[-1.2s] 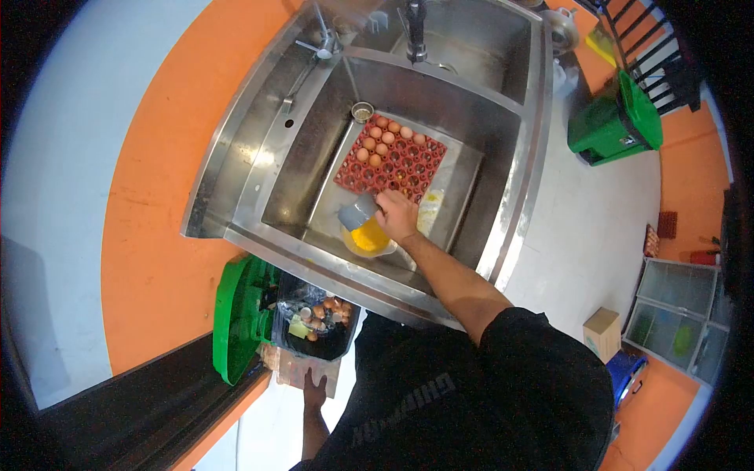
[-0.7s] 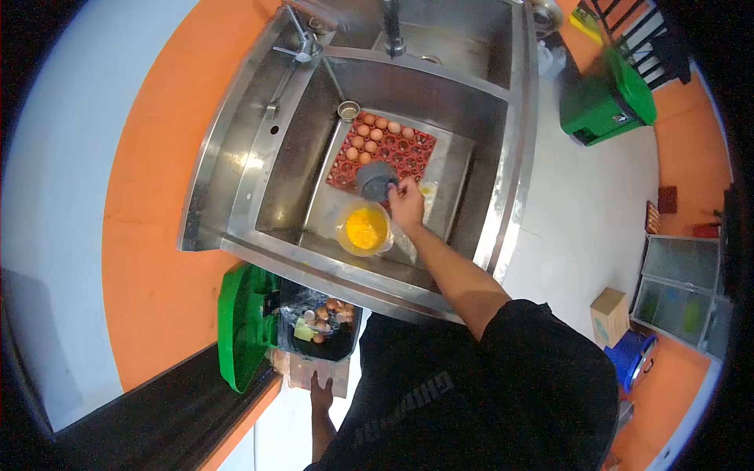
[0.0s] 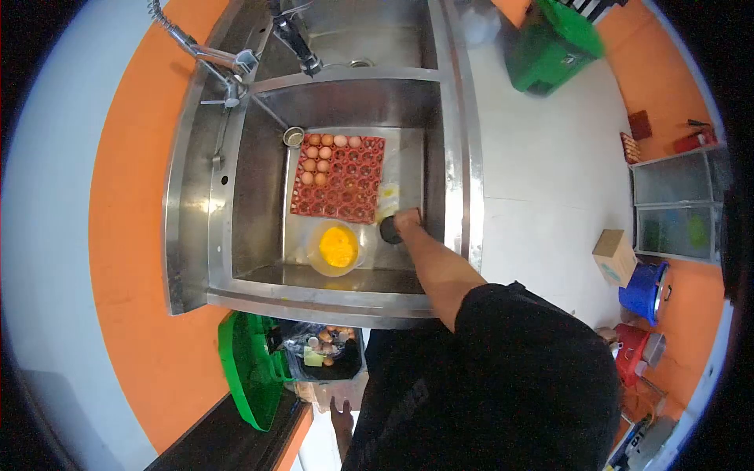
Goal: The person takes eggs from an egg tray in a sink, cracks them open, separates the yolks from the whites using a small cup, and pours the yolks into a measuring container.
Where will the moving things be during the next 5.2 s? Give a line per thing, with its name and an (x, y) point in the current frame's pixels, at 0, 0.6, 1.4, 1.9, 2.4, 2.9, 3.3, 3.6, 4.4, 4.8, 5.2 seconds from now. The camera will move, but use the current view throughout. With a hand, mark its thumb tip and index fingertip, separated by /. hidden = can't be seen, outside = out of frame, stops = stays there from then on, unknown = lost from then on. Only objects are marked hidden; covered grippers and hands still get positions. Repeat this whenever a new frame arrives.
brown egg: hidden (437, 149) (394, 235) (390, 225) (392, 225) (392, 222) (390, 216) (391, 218) (393, 215) (391, 218) (386, 212)
left hand: (348, 400)/(332, 395) (344, 384)/(329, 377) (395, 256)/(381, 222) (390, 235)/(378, 215) (395, 228)/(387, 215) (390, 219)/(386, 213) (387, 220)/(381, 212) (390, 223)/(382, 212) (391, 223)/(383, 212) (387, 225)/(382, 212) (388, 225)/(376, 203)
right hand: (387, 209)/(389, 209) (437, 158)/(435, 138) (390, 209)/(389, 233) (395, 234)/(383, 213) (399, 235)/(384, 213) (392, 233)/(383, 212) (393, 224)/(384, 205) (396, 225)/(386, 206) (399, 220)/(388, 205) (402, 223)/(385, 206) (388, 218)/(379, 199)

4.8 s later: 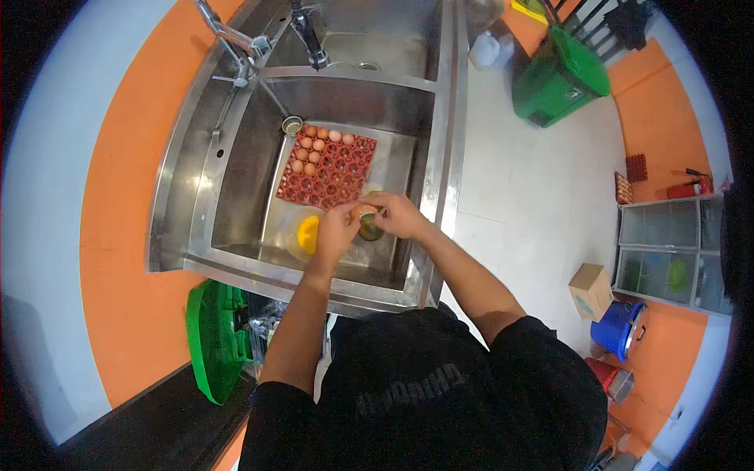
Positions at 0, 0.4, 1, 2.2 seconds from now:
small grey cup: (370, 227) (370, 227) (370, 227) (356, 209)
brown egg: (365, 210) (361, 202) (290, 267) hidden
left hand: (361, 216)/(359, 203) (360, 214)/(353, 192) (285, 365)/(277, 358) (329, 404)/(322, 400)
right hand: (375, 216)/(362, 197) (362, 208)/(357, 190) (302, 259)/(295, 243) (372, 212)/(378, 204)

